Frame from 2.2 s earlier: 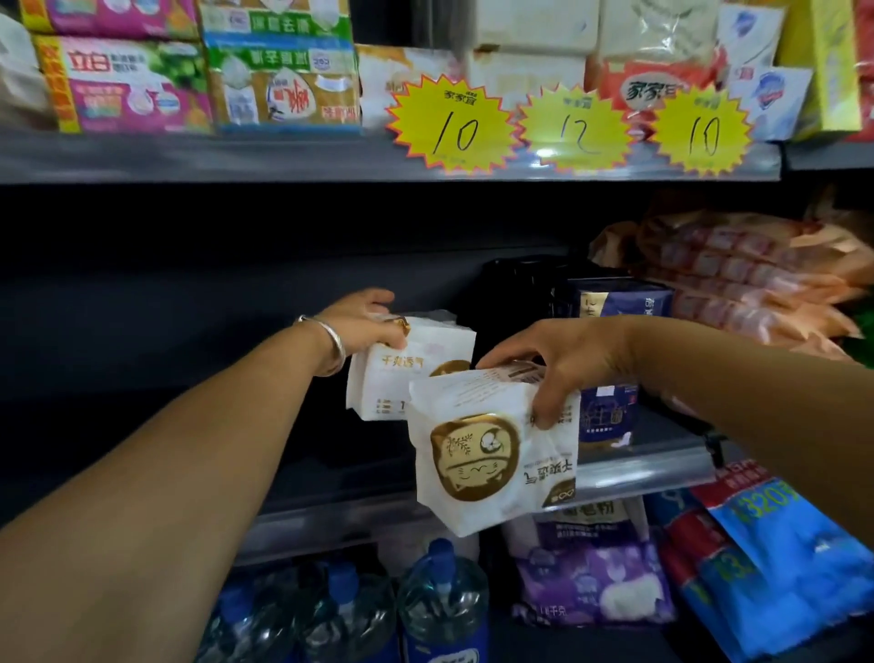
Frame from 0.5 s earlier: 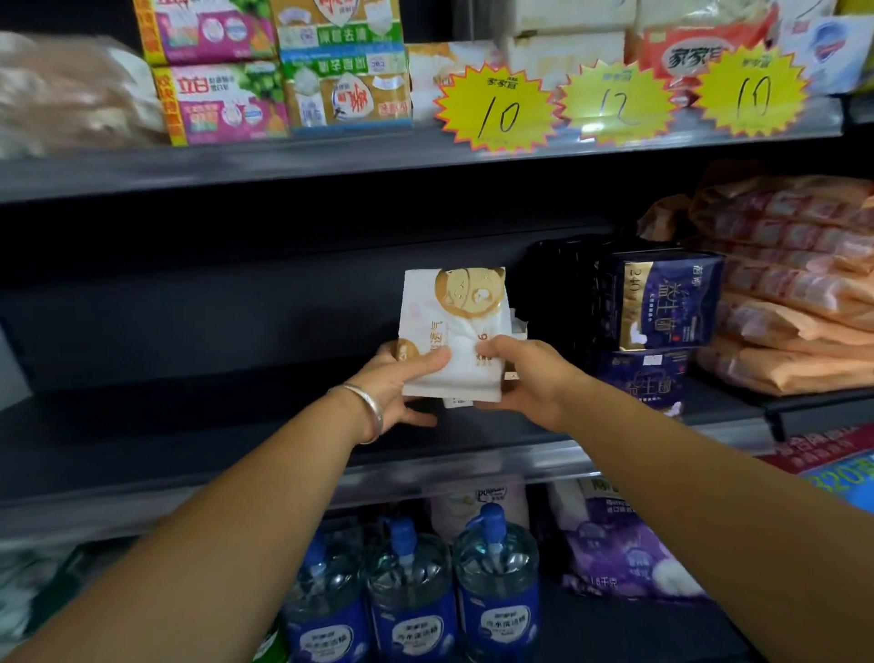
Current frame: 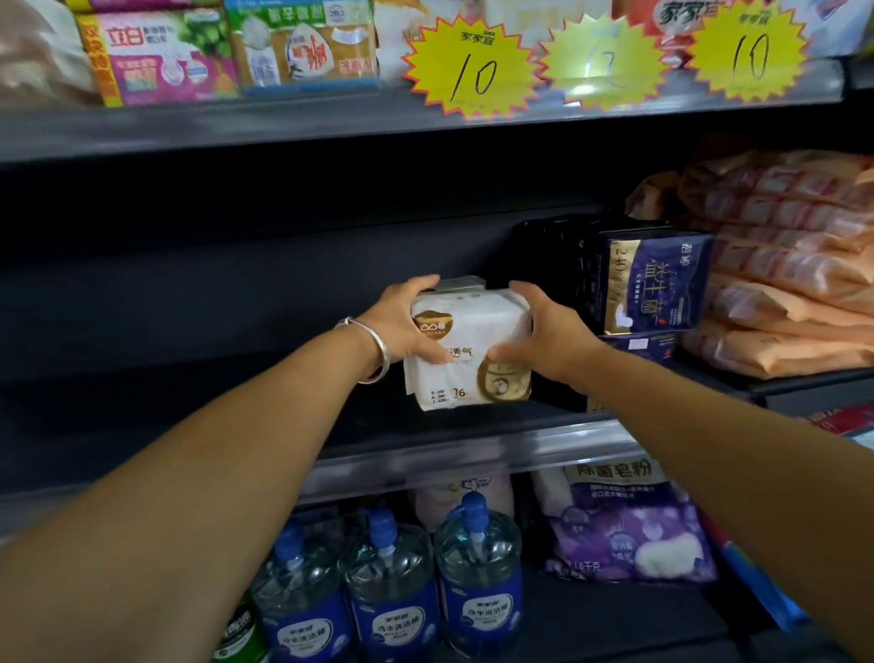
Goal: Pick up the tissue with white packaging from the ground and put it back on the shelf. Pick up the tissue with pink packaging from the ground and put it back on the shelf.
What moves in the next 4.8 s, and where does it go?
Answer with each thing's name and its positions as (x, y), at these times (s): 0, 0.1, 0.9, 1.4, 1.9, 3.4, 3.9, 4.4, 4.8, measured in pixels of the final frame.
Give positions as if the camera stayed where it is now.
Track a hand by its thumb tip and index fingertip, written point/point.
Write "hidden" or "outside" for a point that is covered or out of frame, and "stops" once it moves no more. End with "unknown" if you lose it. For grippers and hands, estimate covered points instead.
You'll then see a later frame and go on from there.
white tissue pack with gold print: (468, 349) (477, 377) (469, 370) (498, 355) stops
left hand: (448, 362)/(440, 280) (452, 372)/(427, 294) (370, 442)/(385, 407) outside/(328, 636) outside outside outside outside outside
right hand: (490, 354)/(508, 282) (500, 374)/(519, 310) (507, 378)/(482, 337) (431, 620)/(403, 594) outside outside outside outside/(205, 648) (81, 498)/(118, 472)

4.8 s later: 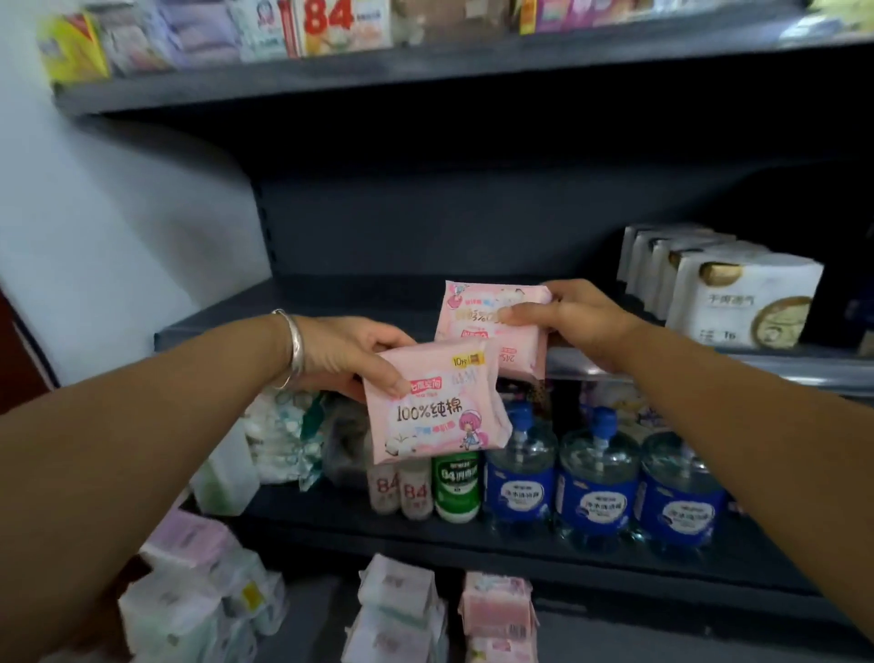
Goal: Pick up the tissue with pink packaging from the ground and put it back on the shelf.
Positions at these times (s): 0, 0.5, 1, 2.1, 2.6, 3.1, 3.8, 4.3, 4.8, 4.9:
pink tissue pack: (434, 399) (497, 292) (509, 271) (531, 267) (539, 263) (533, 257) stops
pink tissue pack: (493, 325) (538, 253) (543, 224) (556, 208) (560, 219) (554, 226) (534, 248) (533, 221) stops
left hand: (404, 403)/(429, 371) (484, 301)/(484, 271) (501, 276)/(496, 245) (527, 273)/(515, 244) (528, 262)/(527, 240) (527, 262)/(528, 245) (518, 263)/(525, 211) (508, 262)/(505, 242) (509, 267)/(505, 249) (509, 269)/(505, 256)
right hand: (500, 319)/(505, 311) (543, 258)/(563, 232) (543, 233)/(562, 207) (562, 215)/(582, 183) (567, 225)/(585, 196) (559, 231)/(573, 222) (539, 257)/(543, 217) (552, 223)/(551, 196) (558, 230)/(581, 194) (563, 242)/(573, 218)

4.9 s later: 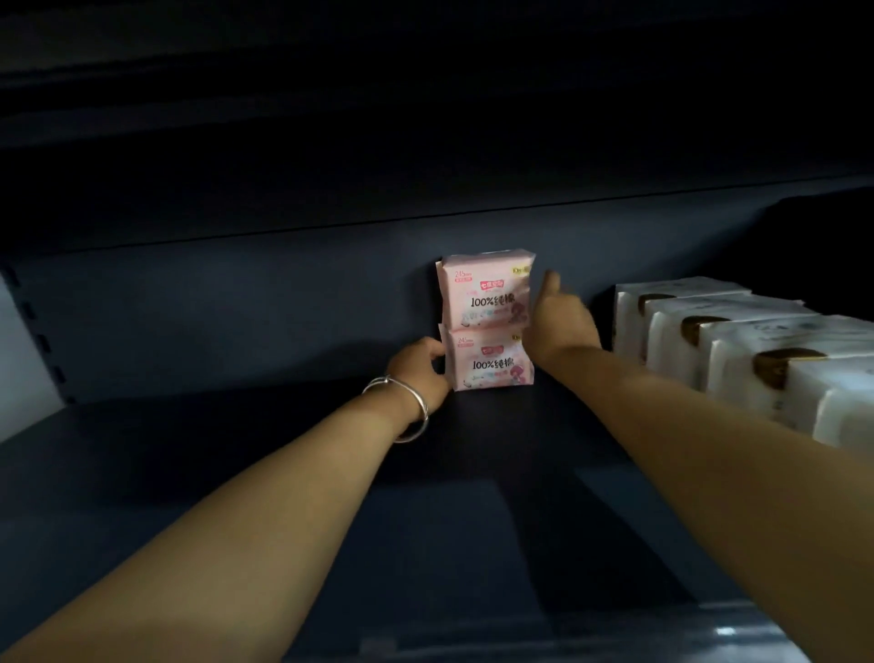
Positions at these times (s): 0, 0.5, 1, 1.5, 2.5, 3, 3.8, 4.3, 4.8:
pink tissue pack: (489, 357) (469, 341) (469, 341) (469, 341) (469, 341) (469, 341) (469, 341) (469, 341) hidden
pink tissue pack: hidden hidden hidden hidden hidden hidden outside (387, 486) (477, 388)
pink tissue pack: hidden hidden hidden outside outside hidden hidden (627, 404) (574, 250)
left hand: (454, 376)/(444, 349) (430, 591)/(462, 515) outside outside unknown
right hand: (536, 325)/(544, 284) (615, 590)/(557, 515) outside outside outside outside (618, 593)/(600, 408) (571, 356)/(628, 271) (577, 290)/(634, 213)

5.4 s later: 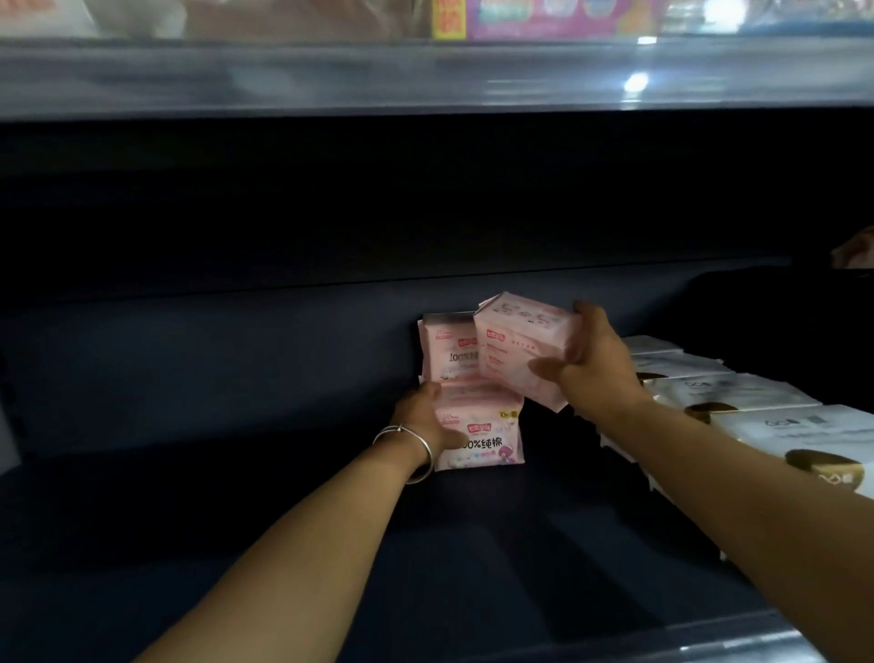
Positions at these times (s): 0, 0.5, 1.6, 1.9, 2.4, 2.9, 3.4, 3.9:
pink tissue pack: (527, 349) (519, 368) (494, 450) (497, 468) (500, 446) (490, 456) (451, 435) (470, 363)
left hand: (468, 440)/(441, 384) (474, 408)/(455, 375) (459, 454)/(435, 405) (453, 394)/(472, 424) (463, 482)/(460, 367) (466, 466)/(459, 417) (417, 427)/(410, 400) (443, 384)/(432, 353)
right hand: (530, 362)/(569, 301) (523, 372)/(560, 337) (533, 471)/(521, 404) (549, 469)/(513, 391) (510, 439)/(510, 416) (495, 440)/(499, 383) (478, 466)/(489, 410) (510, 362)/(499, 331)

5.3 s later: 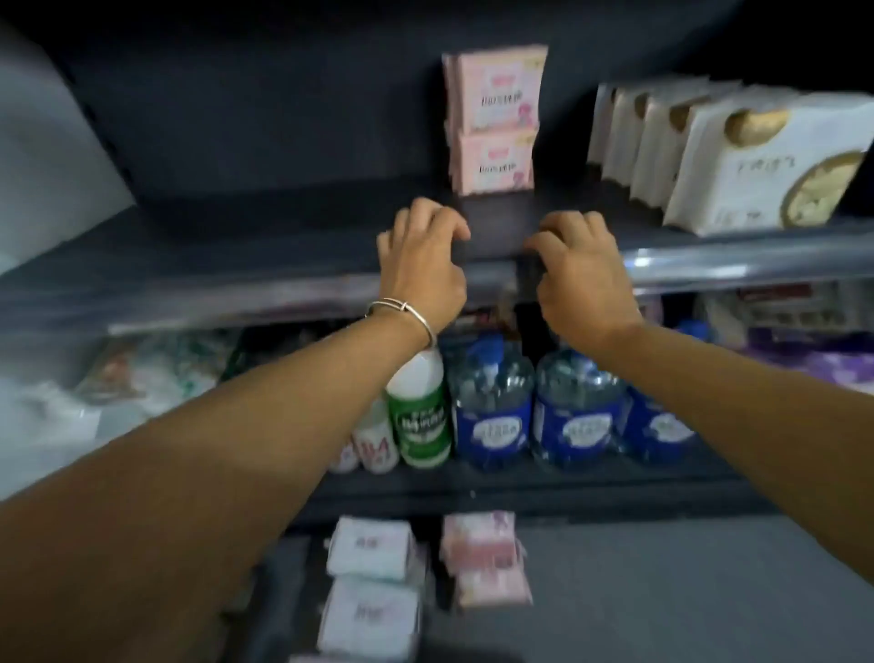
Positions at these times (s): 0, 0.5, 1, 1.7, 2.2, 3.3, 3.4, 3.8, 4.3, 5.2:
pink tissue pack: (479, 540) (479, 540) (486, 545) (566, 558) (569, 553) (547, 189) (548, 172) (563, 150) (528, 169) (516, 173)
pink tissue pack: (492, 586) (492, 586) (492, 586) (498, 576) (500, 581) (397, 267) (400, 241) (402, 133) (415, 128) (436, 128)
left hand: (439, 271)/(461, 237) (458, 531)/(462, 504) (446, 533)/(437, 536) (485, 617)/(485, 539) (495, 611)/(482, 544) (407, 264)/(395, 250) (416, 235)/(402, 225) (409, 115)/(403, 145) (422, 107)/(418, 136) (461, 107)/(445, 137)
right hand: (561, 277)/(543, 250) (516, 529)/(514, 521) (499, 514)/(499, 534) (575, 568)/(576, 545) (578, 558)/(580, 532) (597, 190)/(595, 103) (593, 175)/(598, 89) (589, 147)/(615, 81) (548, 164)/(563, 103) (525, 145)/(523, 100)

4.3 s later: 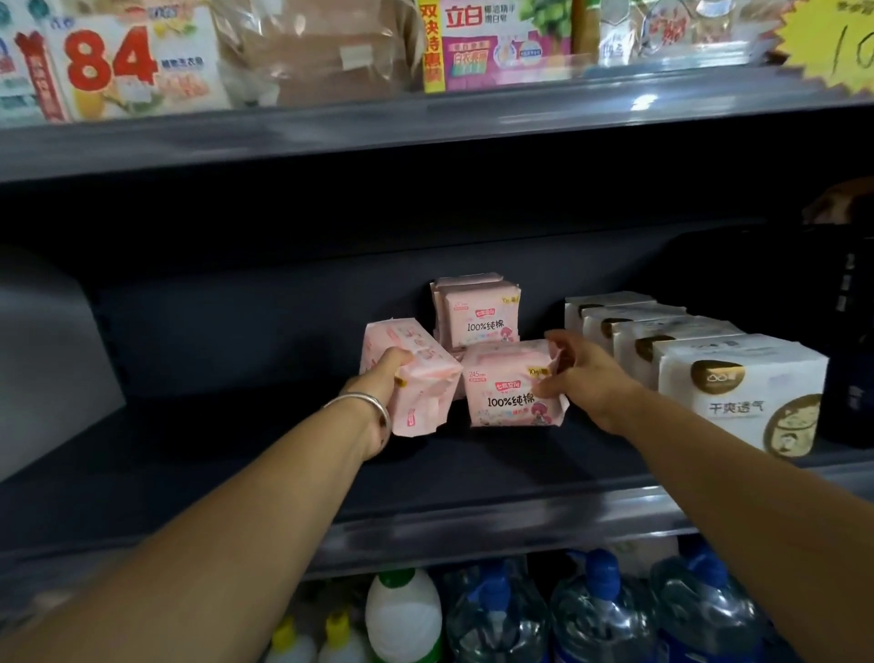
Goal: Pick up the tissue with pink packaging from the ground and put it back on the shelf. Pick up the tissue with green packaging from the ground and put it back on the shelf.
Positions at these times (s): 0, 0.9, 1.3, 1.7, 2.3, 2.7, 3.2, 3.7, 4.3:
pink tissue pack: (513, 384) (505, 391) (492, 395) (476, 400) stops
pink tissue pack: (410, 376) (430, 381) (502, 403) (540, 419) stops
left hand: (416, 356)/(412, 374) (452, 363)/(437, 380) (480, 371)/(482, 411) (472, 432)/(472, 424) outside outside outside outside outside
right hand: (535, 396)/(539, 339) (512, 387)/(506, 345) (511, 424)/(528, 371) (552, 434)/(560, 399) outside/(489, 658) outside outside outside outside

